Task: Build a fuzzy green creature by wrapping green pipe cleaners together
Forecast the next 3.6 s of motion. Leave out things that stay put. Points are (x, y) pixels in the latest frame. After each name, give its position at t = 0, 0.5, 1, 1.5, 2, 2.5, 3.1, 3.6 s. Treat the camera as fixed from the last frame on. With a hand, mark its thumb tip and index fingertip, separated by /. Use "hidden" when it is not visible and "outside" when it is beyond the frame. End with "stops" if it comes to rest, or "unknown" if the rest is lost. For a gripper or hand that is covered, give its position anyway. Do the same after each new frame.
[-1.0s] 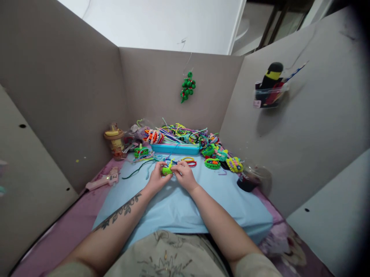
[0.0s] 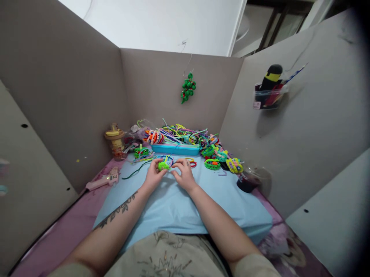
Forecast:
lime green woven pipe cleaner creature with blue ring: (165, 165) (167, 172) (168, 173) (167, 172) (167, 172) (168, 168) (169, 165) (166, 165)
left hand: (167, 169)/(163, 162) (170, 174)/(171, 170) (172, 177)/(168, 165) (171, 176)/(167, 165) (169, 176)/(167, 165) (165, 168)/(159, 156) (169, 170)/(165, 163) (165, 165)/(161, 160)
right hand: (173, 170)/(172, 166) (175, 170)/(172, 171) stops

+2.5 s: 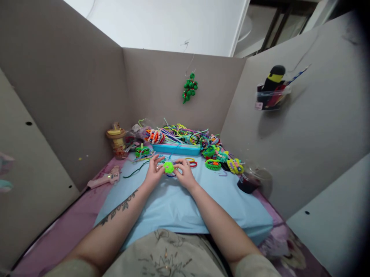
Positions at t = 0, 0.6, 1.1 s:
left hand: (166, 167)/(160, 156) (170, 170)/(166, 163) (166, 164)/(162, 159)

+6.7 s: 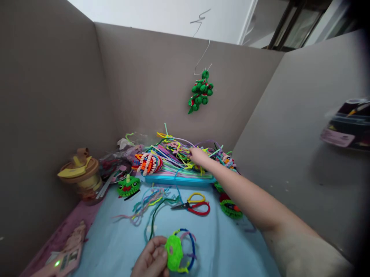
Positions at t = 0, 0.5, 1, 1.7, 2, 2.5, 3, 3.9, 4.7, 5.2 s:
lime green woven pipe cleaner creature with blue ring: hidden hidden (175, 248) (166, 234) (167, 234) (164, 236) (162, 239) (154, 234) stops
purple pipe cleaner: hidden (203, 125) (230, 123) (233, 275) (233, 274) (231, 252) (216, 141) hidden hidden hidden
right hand: (189, 157)/(189, 156) (204, 111)/(201, 118) (217, 123)/(207, 123) (192, 236)/(182, 231) (184, 248)/(177, 247) (185, 241)/(179, 240) (187, 147)/(181, 149) (221, 101)/(214, 101) (185, 158)/(184, 155) unknown

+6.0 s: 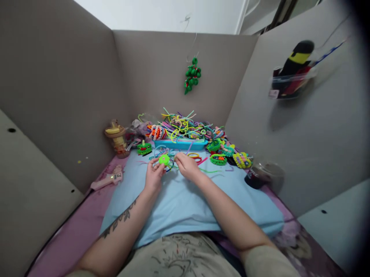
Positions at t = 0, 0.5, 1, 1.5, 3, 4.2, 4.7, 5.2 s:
lime green woven pipe cleaner creature with blue ring: (165, 162) (167, 162) (170, 163) stops
green pipe cleaner: (207, 172) (203, 182) (203, 183) (203, 182) (182, 188) stops
hot pink pipe cleaner: (203, 161) (211, 178) stops
left hand: (166, 165)/(158, 161) (168, 165)/(161, 160) (169, 167)/(164, 162) (171, 169)/(165, 163) stops
right hand: (176, 160)/(173, 161) (176, 165)/(174, 167) stops

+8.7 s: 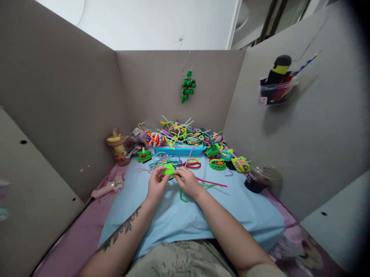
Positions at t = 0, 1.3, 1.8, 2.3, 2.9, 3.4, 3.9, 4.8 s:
lime green woven pipe cleaner creature with blue ring: (169, 169) (172, 170) (171, 170) (170, 170) (160, 168) (156, 161) (172, 164) (174, 167)
green pipe cleaner: (182, 192) (181, 190) (174, 189) (171, 187) (174, 179) (179, 175) (178, 173) (181, 171)
hot pink pipe cleaner: (209, 182) (209, 182) (209, 182) (209, 182) (208, 171) (214, 175) stops
left hand: (171, 175)/(166, 170) (167, 174)/(164, 168) (170, 174)/(165, 169) (171, 176)/(164, 166) (160, 169)/(157, 166) (157, 161)/(153, 159) (170, 167)/(168, 164) (172, 169)/(172, 165)
right hand: (176, 175)/(172, 176) (176, 172)/(177, 175) (174, 174)/(175, 177) (174, 174)/(175, 178) (182, 170)/(178, 169) (197, 162)/(193, 160) (181, 166)/(181, 166) (179, 170)/(180, 170)

